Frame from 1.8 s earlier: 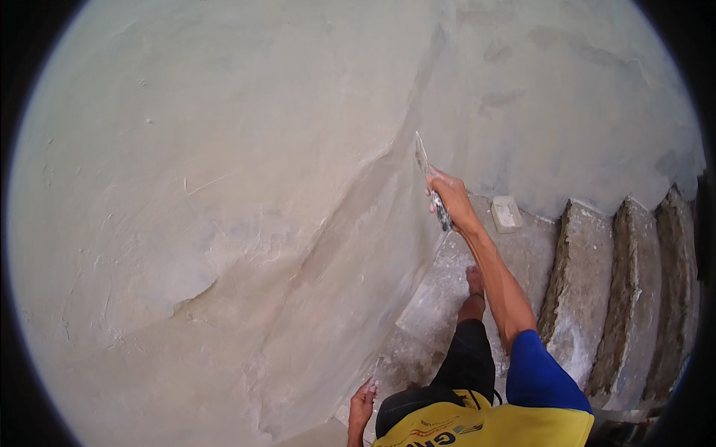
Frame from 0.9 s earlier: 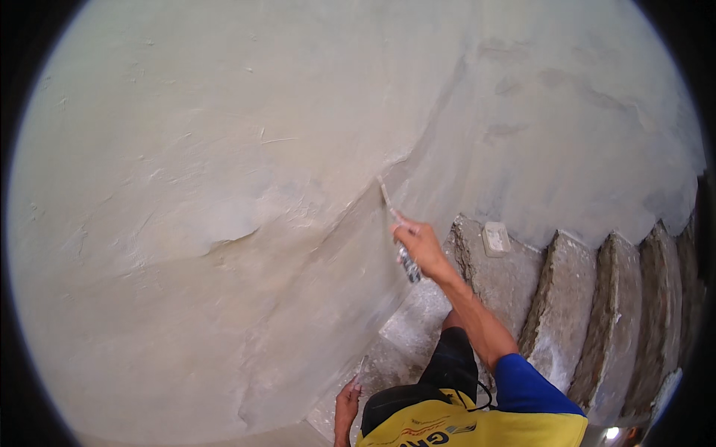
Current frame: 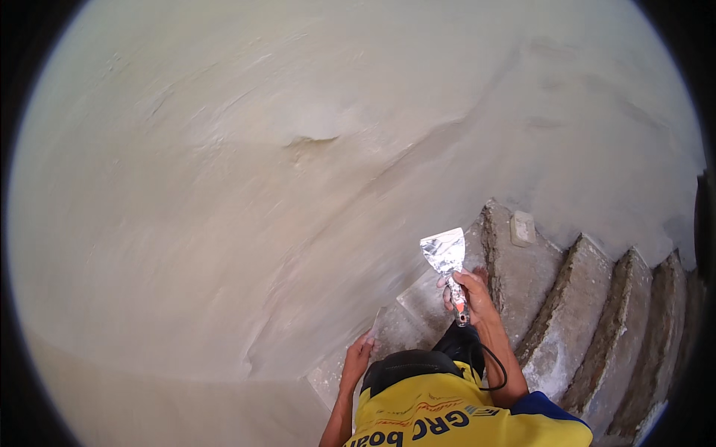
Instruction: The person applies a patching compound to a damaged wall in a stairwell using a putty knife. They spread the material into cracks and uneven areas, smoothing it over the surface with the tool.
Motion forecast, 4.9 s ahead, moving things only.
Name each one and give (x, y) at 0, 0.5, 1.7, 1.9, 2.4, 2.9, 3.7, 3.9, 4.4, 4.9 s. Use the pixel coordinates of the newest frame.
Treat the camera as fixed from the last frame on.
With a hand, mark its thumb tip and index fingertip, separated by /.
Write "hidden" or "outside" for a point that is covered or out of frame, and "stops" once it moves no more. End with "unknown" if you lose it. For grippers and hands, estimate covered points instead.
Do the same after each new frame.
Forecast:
wide putty knife with black and orange handle: (451, 275) (436, 275) (336, 96) (358, 66) (344, 85) (398, 94) (415, 275) (429, 296) (383, 190) (367, 64)
narrow pink-stained putty knife: (371, 332) (363, 349) (350, 355) (346, 357) (352, 354) (345, 348) (359, 346) (354, 340) (340, 333) (354, 333)
left hand: (371, 339)/(374, 330) (363, 356)/(367, 348) (351, 360)/(353, 351) (347, 363)/(348, 354) (353, 360)/(354, 350) (340, 358)/(346, 345) (354, 355)/(359, 335) (350, 355)/(352, 336) (339, 350)/(337, 330) (351, 346)/(349, 328)
right hand: (457, 273)/(445, 274) (452, 268)/(428, 282) (327, 93)/(329, 82) (334, 90)/(342, 70) (334, 75)/(350, 64) (397, 122)/(419, 119) (407, 266)/(422, 276) (425, 297)/(435, 290) (378, 192)/(384, 184) (352, 67)/(375, 55)

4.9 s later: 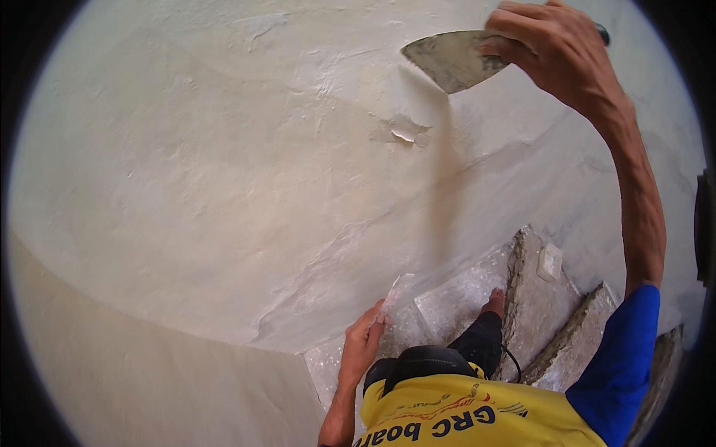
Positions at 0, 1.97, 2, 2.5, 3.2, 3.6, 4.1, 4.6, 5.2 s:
wide putty knife with black and orange handle: (501, 49) (470, 55) (460, 76) (524, 222) (438, 164) (456, 158) (455, 236) (452, 243) (450, 223)
narrow pink-stained putty knife: (387, 306) (380, 307) (380, 307) (377, 314) (375, 315) (371, 318) (377, 266) (382, 261) (389, 259)
left hand: (381, 318)/(384, 299) (374, 315)/(380, 300) (374, 315)/(380, 301) (371, 320)/(378, 311) (369, 323)/(376, 320) (366, 324)/(372, 322) (371, 267)/(382, 268) (376, 264)/(385, 268) (377, 263)/(387, 266)
right hand: (490, 47)/(507, 46) (456, 50)/(478, 48) (447, 62)/(469, 60) (524, 222)/(523, 230) (430, 177)/(431, 174) (456, 160)/(436, 164) (455, 236)/(447, 219) (458, 240)/(451, 215) (455, 235)/(447, 210)

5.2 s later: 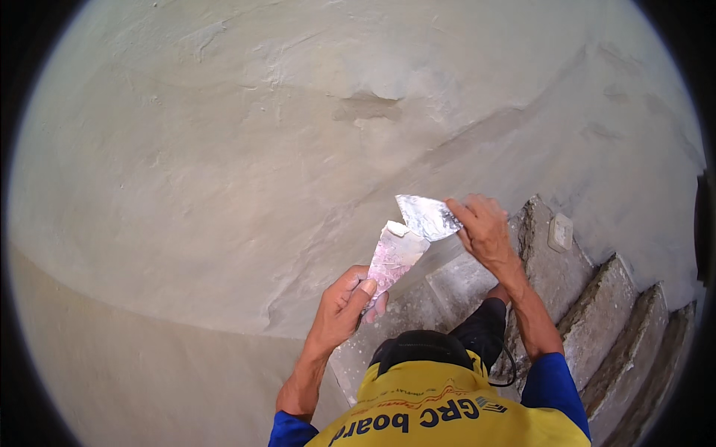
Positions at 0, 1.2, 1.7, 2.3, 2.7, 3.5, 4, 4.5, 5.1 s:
wide putty knife with black and orange handle: (451, 219) (405, 204) (370, 214) (369, 206) (388, 180) (396, 171) (437, 204) (360, 175) (375, 173)
narrow pink-stained putty knife: (385, 270) (352, 287) (335, 320) (340, 321) (345, 319) (349, 320) (349, 319) (345, 323) (342, 325)
left hand: (372, 277)/(384, 277) (348, 306)/(349, 286) (334, 334)/(334, 320) (339, 334)/(338, 322) (340, 335)/(341, 320) (345, 335)/(345, 320) (345, 333)/(346, 320) (342, 338)/(343, 323) (339, 339)/(341, 326)
right hand: (457, 231)/(446, 206) (392, 222)/(410, 175) (361, 227)/(372, 188) (363, 231)/(373, 184) (376, 201)/(395, 159) (419, 184)/(380, 166) (441, 218)/(433, 182) (346, 198)/(365, 152) (365, 190)/(383, 137)

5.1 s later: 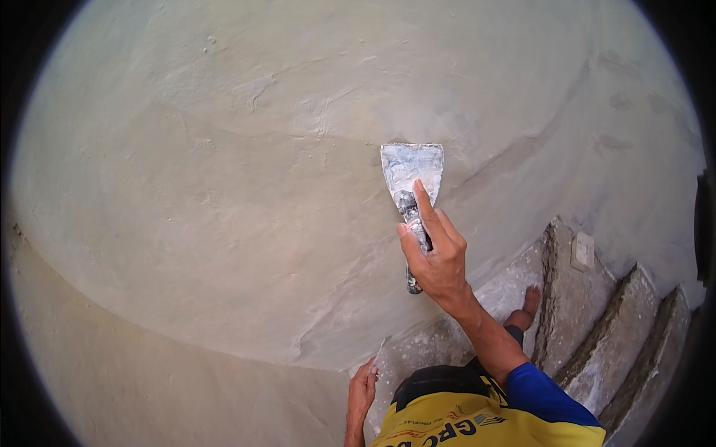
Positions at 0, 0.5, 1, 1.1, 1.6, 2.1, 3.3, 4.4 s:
wide putty knife with black and orange handle: (414, 215) (404, 227) (435, 219) (421, 221) (436, 220) (404, 253) (402, 257) (412, 234)
right hand: (405, 230)/(421, 182) (394, 247)/(409, 204) (427, 218)/(443, 186) (410, 223)/(427, 192) (423, 221)/(439, 185) (398, 266)/(409, 212) (395, 273)/(404, 222) (409, 251)/(419, 200)

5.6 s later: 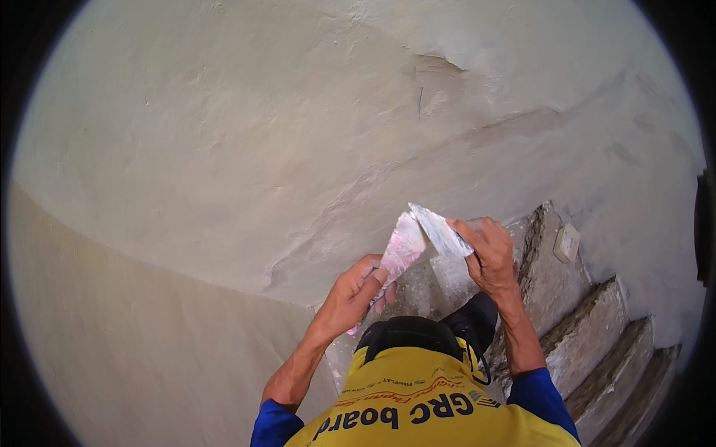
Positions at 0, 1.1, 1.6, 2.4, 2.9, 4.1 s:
wide putty knife with black and orange handle: (456, 240) (473, 167) (476, 133) (389, 179) (431, 161) (419, 185)
narrow pink-stained putty knife: (390, 264) (354, 250) (343, 263) (341, 274) (339, 277) (343, 285)
left hand: (384, 269)/(394, 271) (340, 269)/(353, 246) (332, 283)/(340, 261) (332, 290)/(340, 272) (332, 292)/(339, 274) (334, 300)/(340, 283)
right hand: (464, 241)/(453, 218) (474, 188)/(478, 148) (472, 153)/(471, 122) (381, 202)/(399, 155) (415, 175)/(441, 139) (408, 193)/(434, 155)

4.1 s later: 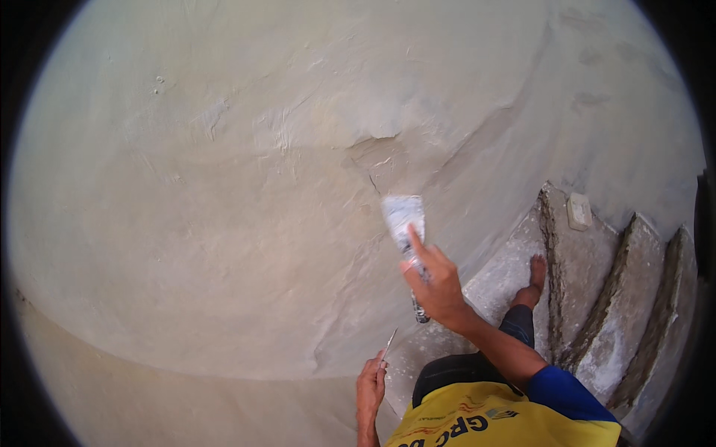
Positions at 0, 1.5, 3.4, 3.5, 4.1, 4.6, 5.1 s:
wide putty knife with black and orange handle: (412, 253) (407, 246) (529, 339) (529, 336) (554, 288) (570, 281) (571, 286)
narrow pink-stained putty knife: (385, 351) (386, 357) (468, 343) (476, 336) (517, 280) (562, 225) (560, 224)
left hand: (382, 366)/(382, 350) (386, 370)/(385, 356) (470, 353)/(466, 347) (475, 347)/(472, 340) (521, 289)/(519, 287) (570, 231)/(565, 229) (567, 232)/(564, 227)
right hand: (406, 262)/(415, 222) (393, 268)/(400, 226) (529, 336)/(524, 342) (529, 332)/(523, 338) (555, 287)/(547, 288) (572, 283)/(566, 283) (573, 289)/(566, 287)

